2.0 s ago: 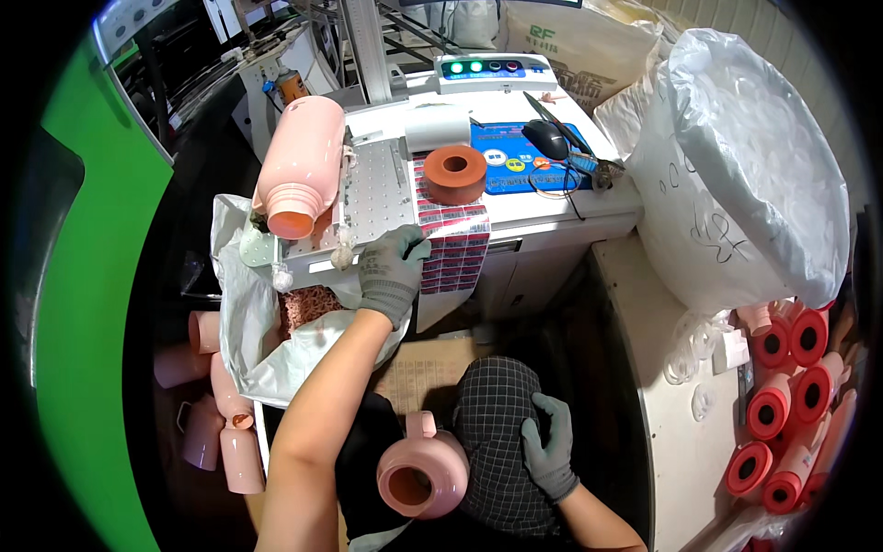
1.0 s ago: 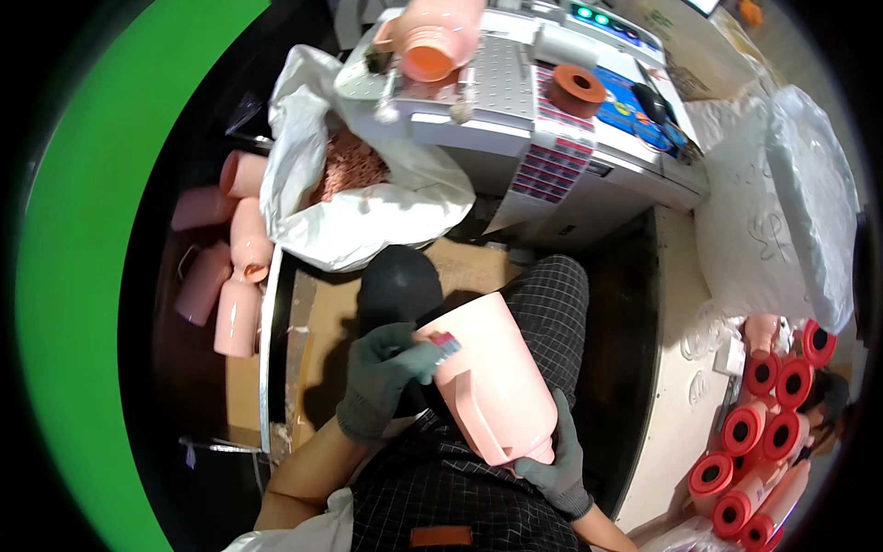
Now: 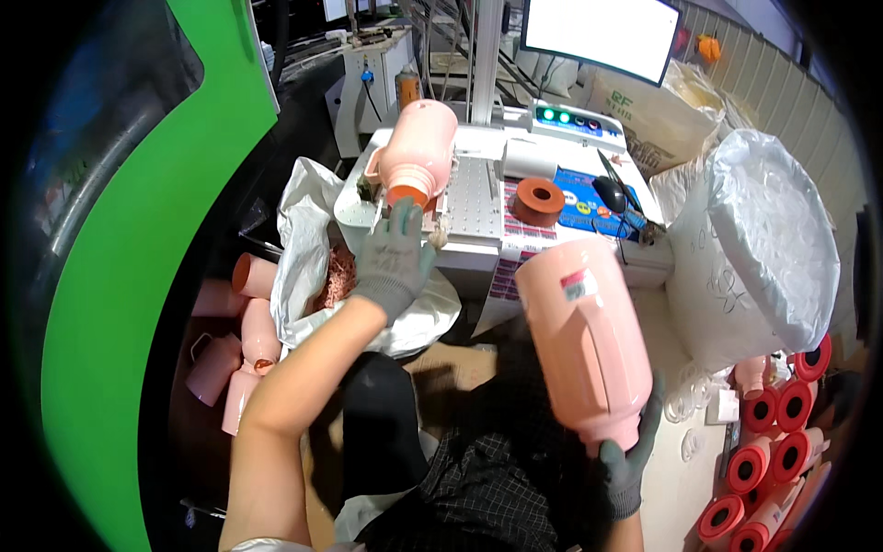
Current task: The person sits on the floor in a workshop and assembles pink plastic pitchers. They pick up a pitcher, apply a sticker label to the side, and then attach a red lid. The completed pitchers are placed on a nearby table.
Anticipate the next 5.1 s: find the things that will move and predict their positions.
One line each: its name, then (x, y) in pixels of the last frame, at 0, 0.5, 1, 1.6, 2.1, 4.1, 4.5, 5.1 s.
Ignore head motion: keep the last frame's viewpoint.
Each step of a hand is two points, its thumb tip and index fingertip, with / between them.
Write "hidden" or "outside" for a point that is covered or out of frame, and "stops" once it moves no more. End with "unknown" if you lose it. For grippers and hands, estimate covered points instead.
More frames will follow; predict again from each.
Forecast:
pink plastic pitcher: (586, 342) (452, 170) (451, 142) (417, 155) stops
pink plastic pitcher: (417, 152) (426, 420) (451, 468) (443, 454) (443, 465) (565, 490) hidden (830, 411)
red round lid: hidden hidden hidden hidden hidden (605, 454) (821, 439) (823, 413)
left hand: (421, 247)/(414, 215) (436, 457)/(430, 452) (435, 492)/(439, 446) (418, 442)/(457, 388) (429, 444)/(452, 401) (522, 544)/(582, 491) (573, 481)/(606, 427) (541, 425)/(549, 397)
right hand: (607, 445)/(652, 373) (462, 237)/(490, 166) (392, 187)/(410, 144) outside outside (618, 468)/(603, 451) unknown

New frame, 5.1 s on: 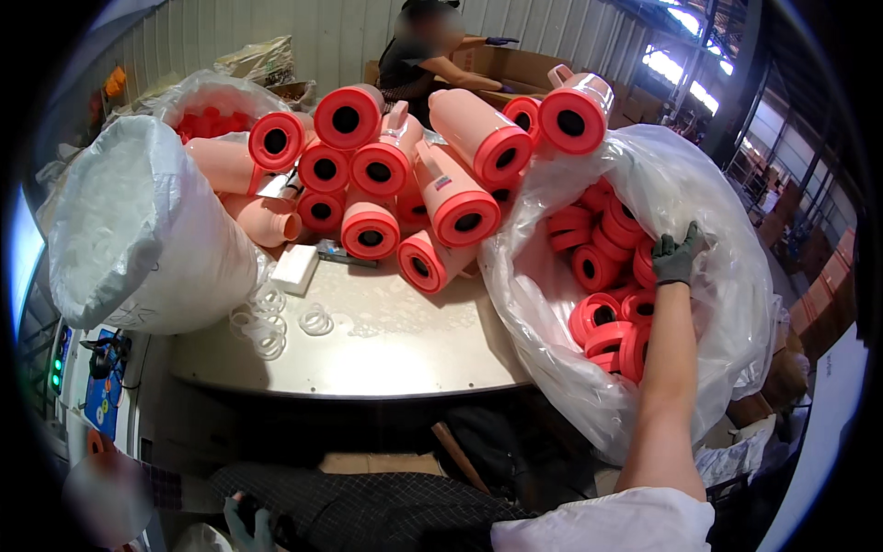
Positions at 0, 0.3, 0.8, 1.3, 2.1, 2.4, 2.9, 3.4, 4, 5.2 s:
left hand: (262, 509)/(243, 493) (268, 522)/(246, 503) (261, 537)/(248, 523) outside unknown
right hand: (692, 222)/(677, 224) (648, 258)/(680, 233) (506, 275)/(513, 260) (292, 490)/(273, 490) outside outside outside (353, 545)/(342, 540) (180, 533)/(161, 514) (319, 314)/(324, 308)

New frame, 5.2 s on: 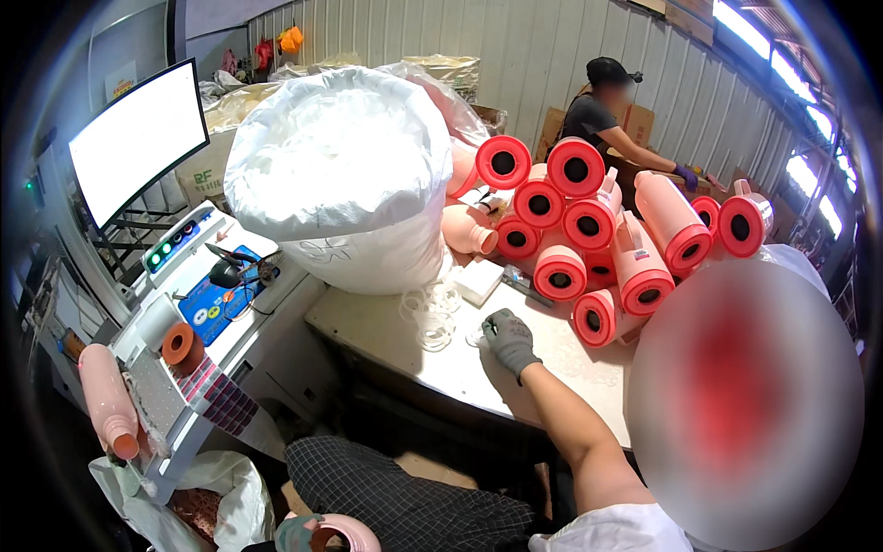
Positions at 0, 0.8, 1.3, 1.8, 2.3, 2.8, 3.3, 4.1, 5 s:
pink plastic pitcher: (342, 535) (334, 544) (305, 543) (290, 546) outside (315, 551) outside (320, 549) (311, 548)
white translucent seal ring: (479, 335) (475, 312) hidden hidden hidden hidden hidden hidden hidden
left hand: (357, 551)/(312, 521) (345, 543)/(308, 527) outside/(325, 549) outside outside outside (287, 551)/(268, 539) (305, 542)/(290, 529) outside/(303, 542)
right hand: (480, 328)/(485, 323) (473, 313)/(478, 311) outside/(318, 541) outside outside/(302, 550) outside outside/(310, 551) outside outside

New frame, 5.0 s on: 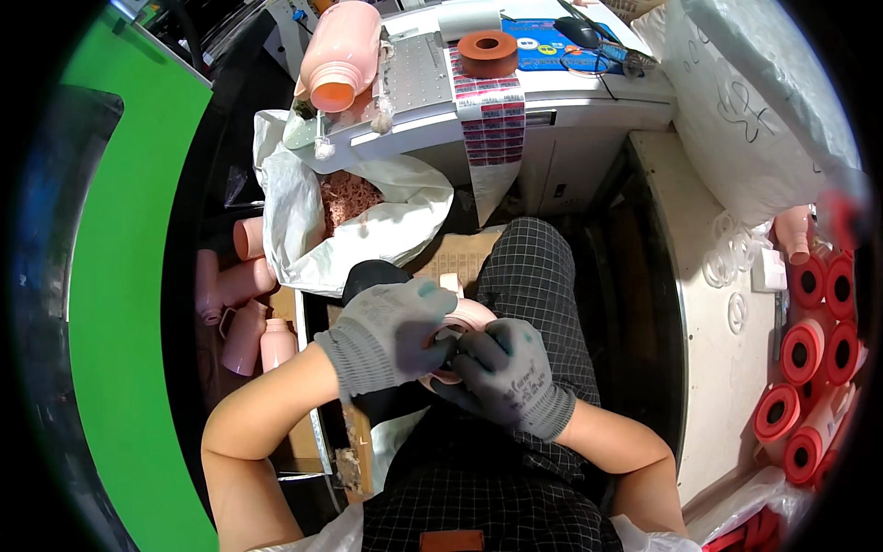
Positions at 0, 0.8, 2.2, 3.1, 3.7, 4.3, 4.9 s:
pink plastic pitcher: (339, 52) (339, 52) (339, 52) (339, 52) (339, 52) (339, 62) (356, 368)
pink plastic pitcher: (458, 335) (560, 302) (611, 301) (588, 328) (550, 323) (531, 109) (329, 51)
small red and white sticker: hidden hidden (556, 254) (542, 290) (506, 173) (457, 58) hidden
left hand: (446, 351)/(454, 319) (453, 168)/(437, 146) (544, 257)/(546, 253) (534, 300)/(532, 296) (504, 282)/(499, 271) (357, 136)/(353, 130) (407, 381)/(390, 351)
right hand: (443, 378)/(466, 372) (659, 304)/(697, 267) (642, 371)/(609, 357) (572, 412)/(577, 379) (647, 353)/(630, 316) (593, 227)/(645, 131) (341, 101)/(339, 38)

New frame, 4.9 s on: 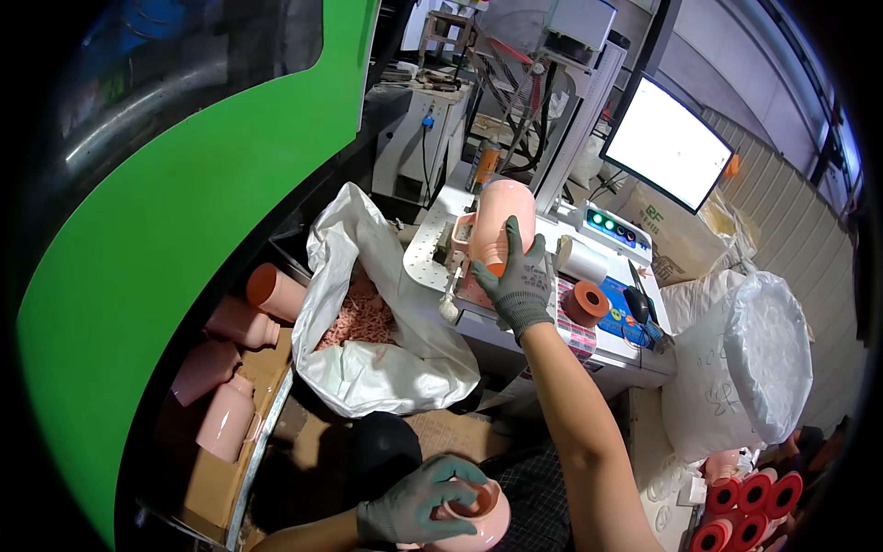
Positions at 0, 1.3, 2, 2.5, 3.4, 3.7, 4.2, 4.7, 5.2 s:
pink plastic pitcher: (469, 516) (469, 506) (460, 469) (496, 496) (548, 507) (543, 497) (568, 504) (601, 517) (584, 538)
red round lid: hidden hidden (545, 524) (611, 493) (608, 509) (611, 507) (634, 520) (633, 512) outside
small red and white sticker: hidden hidden (481, 482) (510, 489) (558, 479) (564, 477) (586, 499) (625, 528) outside
left hand: (474, 530)/(466, 505) (481, 457)/(486, 431) (398, 401)/(414, 401) (438, 481)/(428, 450) (443, 469)/(471, 470) (430, 452)/(443, 443) (477, 457)/(462, 424) (548, 518)/(544, 469) (573, 507)/(573, 462)

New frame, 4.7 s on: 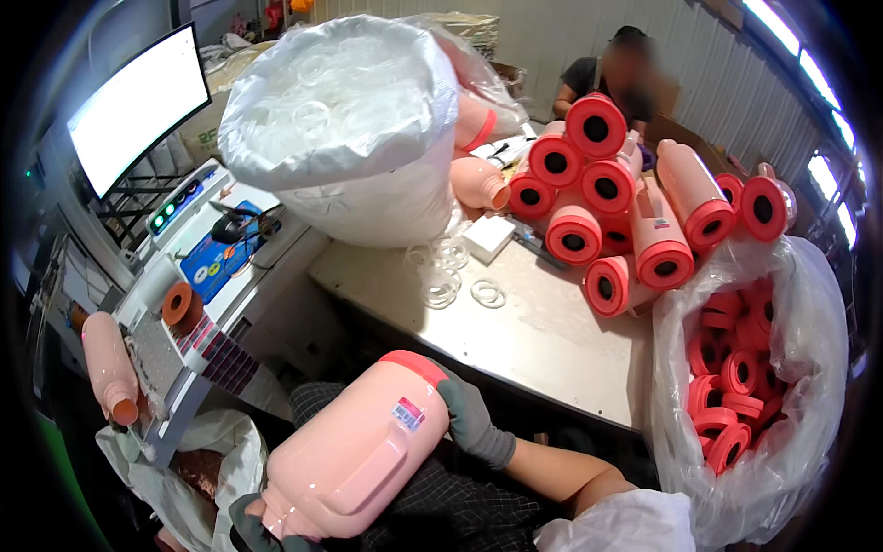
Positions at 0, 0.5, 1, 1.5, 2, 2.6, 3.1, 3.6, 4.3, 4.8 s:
pink plastic pitcher: (352, 453) (386, 464) (529, 195) hidden hidden (495, 153) stops
pink plastic pitcher: outside outside outside outside outside (333, 531) (341, 531) (370, 539) (304, 533) (327, 500)
red round lid: (418, 367) (496, 403) (498, 294) hidden hidden (482, 192) stops
small red and white sticker: (407, 414) (475, 453) hidden hidden hidden hidden hidden hidden hidden hidden
left hand: (293, 526)/(252, 494) (280, 510)/(247, 473) (328, 488)/(297, 447) outside outside (287, 530)/(261, 519) (327, 497)/(330, 496) (355, 491)/(351, 497) (364, 529)/(350, 531) (417, 523)/(390, 496)
right hand: (434, 388)/(416, 366) (494, 333)/(437, 323) (535, 248)/(514, 228) (404, 193)/(405, 169) (290, 417)/(268, 370) (338, 513)/(328, 494) (388, 518)/(383, 507) (432, 517)/(423, 487) (377, 548)/(320, 497) (385, 504)/(369, 473)

